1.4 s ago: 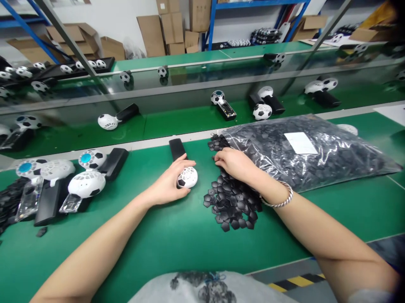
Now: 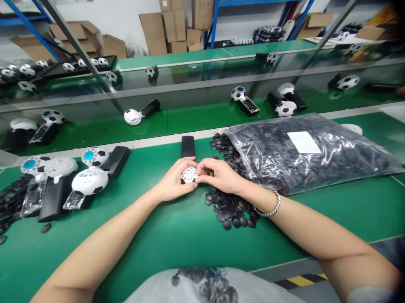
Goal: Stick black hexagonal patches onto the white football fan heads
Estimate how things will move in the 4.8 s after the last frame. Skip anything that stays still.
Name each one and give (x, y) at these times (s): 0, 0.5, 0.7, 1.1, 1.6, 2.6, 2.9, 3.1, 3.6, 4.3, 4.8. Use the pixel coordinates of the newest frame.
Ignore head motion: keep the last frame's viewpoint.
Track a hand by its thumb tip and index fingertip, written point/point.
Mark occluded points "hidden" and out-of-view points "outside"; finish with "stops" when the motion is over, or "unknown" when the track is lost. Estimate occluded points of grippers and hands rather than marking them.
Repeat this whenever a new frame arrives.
football fan with black handle: (189, 171) (185, 165) (185, 166) (185, 171) (184, 172) (184, 171) (161, 131) (145, 104) (164, 111) stops
football fan with black handle: (138, 114) (138, 114) (138, 114) (138, 114) (138, 114) (138, 114) (138, 114) (138, 114) (190, 82) (185, 165) (189, 169)
left hand: (195, 184)/(199, 169) (189, 180)/(190, 162) (186, 181)/(190, 163) (186, 184)/(190, 166) (186, 184)/(193, 166) (187, 178)/(188, 164) unknown
right hand: (196, 177)/(199, 176) (220, 157)/(218, 155) (216, 159)/(216, 160) (203, 171)/(199, 171) (196, 177)/(195, 179) (198, 172)/(198, 167) (221, 164)/(221, 159) (225, 161)/(222, 164) (230, 158)/(219, 160) (212, 161)/(209, 162) (199, 176)/(201, 176)

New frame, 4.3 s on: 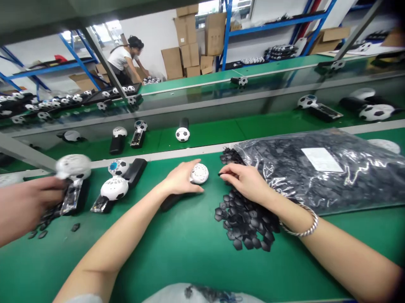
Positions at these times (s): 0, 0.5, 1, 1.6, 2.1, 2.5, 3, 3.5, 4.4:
football fan with black handle: (195, 177) (199, 181) (202, 183) (202, 179) stops
left hand: (202, 188)/(201, 160) (208, 197)/(209, 168) (200, 192)/(208, 169) (188, 182)/(207, 171) (194, 186)/(207, 170) (213, 192)/(207, 169) (212, 195)/(210, 173) (205, 191)/(207, 172) (203, 194)/(212, 176)
right hand: (222, 174)/(218, 175) (209, 188)/(211, 189) (224, 173)/(225, 173) (232, 180)/(229, 182) (218, 185)/(215, 186) (212, 186)/(214, 187) (218, 177)/(222, 177) (235, 173)/(234, 174) (217, 186)/(214, 187)

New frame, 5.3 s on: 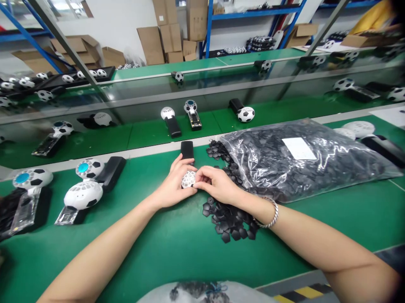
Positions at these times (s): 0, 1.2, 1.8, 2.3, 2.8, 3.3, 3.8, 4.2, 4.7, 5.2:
football fan with black handle: (189, 175) (189, 177) (188, 176) (189, 176) (168, 118) (218, 111) stops
football fan with black handle: (170, 120) (170, 120) (170, 120) (170, 120) (208, 111) (182, 132) (180, 173) (186, 174) (188, 174) (191, 173)
left hand: (196, 190)/(198, 174) (187, 192)/(193, 163) (193, 188)/(196, 166) (192, 188)/(196, 167) (174, 126)/(167, 116) (189, 133)/(192, 135) (181, 184)/(181, 160) (184, 188)/(186, 159) (197, 186)/(193, 159) (197, 183)/(194, 161)
right hand: (196, 186)/(198, 187) (200, 182)/(197, 183) (195, 182)/(196, 183) (192, 184)/(196, 182) (210, 124)/(218, 115) (196, 151)/(198, 135) (222, 189)/(215, 188) (216, 181)/(213, 183) (198, 182)/(194, 182) (196, 178)/(194, 165)

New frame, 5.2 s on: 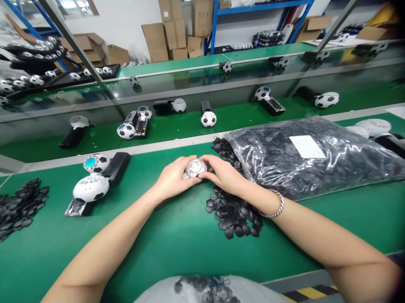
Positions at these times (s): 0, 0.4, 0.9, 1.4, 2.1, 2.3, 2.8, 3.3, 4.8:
football fan with black handle: (194, 169) (189, 169) (193, 171) (188, 167) (188, 178) (187, 177) (188, 168) (193, 174) (201, 178)
white fan with black handle: (173, 106) (173, 106) (173, 106) (188, 103) (130, 176) stops
left hand: (200, 179)/(198, 158) (182, 176)/(194, 156) (183, 178)/(202, 160) (195, 185)/(207, 163) (198, 180)/(205, 164) (192, 180)/(196, 160) (186, 174)/(187, 153) (184, 179)/(195, 161) (208, 193)/(204, 168)
right hand: (199, 175)/(198, 162) (224, 166)/(224, 167) (216, 152)/(216, 147) (192, 105)/(194, 99) (150, 174)/(134, 159) (161, 155)/(154, 141) (220, 177)/(219, 178) (214, 173)/(209, 173) (206, 187)/(203, 165)

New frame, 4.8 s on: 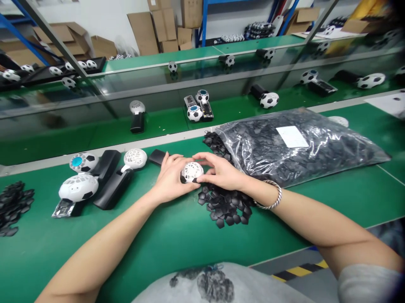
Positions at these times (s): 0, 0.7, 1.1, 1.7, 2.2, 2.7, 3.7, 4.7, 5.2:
football fan with black handle: (189, 171) (189, 170) (184, 169) (181, 167) (181, 165) (182, 167) (183, 161) (179, 164) (178, 163)
left hand: (199, 186)/(195, 162) (198, 186)/(196, 163) (189, 186)/(195, 166) (192, 173)/(192, 168) (193, 177)/(192, 160) (193, 182)/(191, 163) (183, 177)/(186, 158) (184, 177)/(185, 160) (186, 173)/(185, 160)
right hand: (197, 180)/(193, 159) (213, 151)/(212, 153) (206, 159)/(206, 159) (197, 172)/(200, 172) (198, 169)/(191, 168) (191, 177)/(193, 178) (213, 158)/(213, 158) (191, 166)/(188, 166) (186, 169)/(188, 169)

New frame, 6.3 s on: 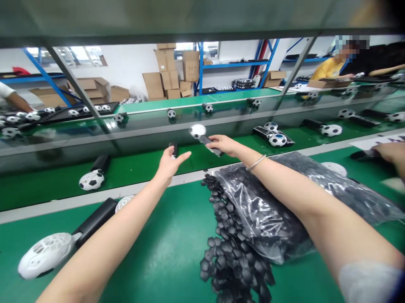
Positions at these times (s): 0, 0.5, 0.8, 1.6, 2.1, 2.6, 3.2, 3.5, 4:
football fan with black handle: (182, 181) (182, 165) stops
football fan with black handle: (203, 137) (166, 204) (173, 221) (161, 265) (176, 272) (164, 298) (176, 278) (186, 273) (177, 269)
right hand: (206, 147)/(207, 146) (219, 167)/(219, 163) (216, 163)/(216, 161) (199, 216)/(194, 213) (201, 230)/(195, 230) (188, 243)/(187, 238) (203, 216)/(201, 207) (213, 202)/(212, 202) (211, 206)/(212, 206)

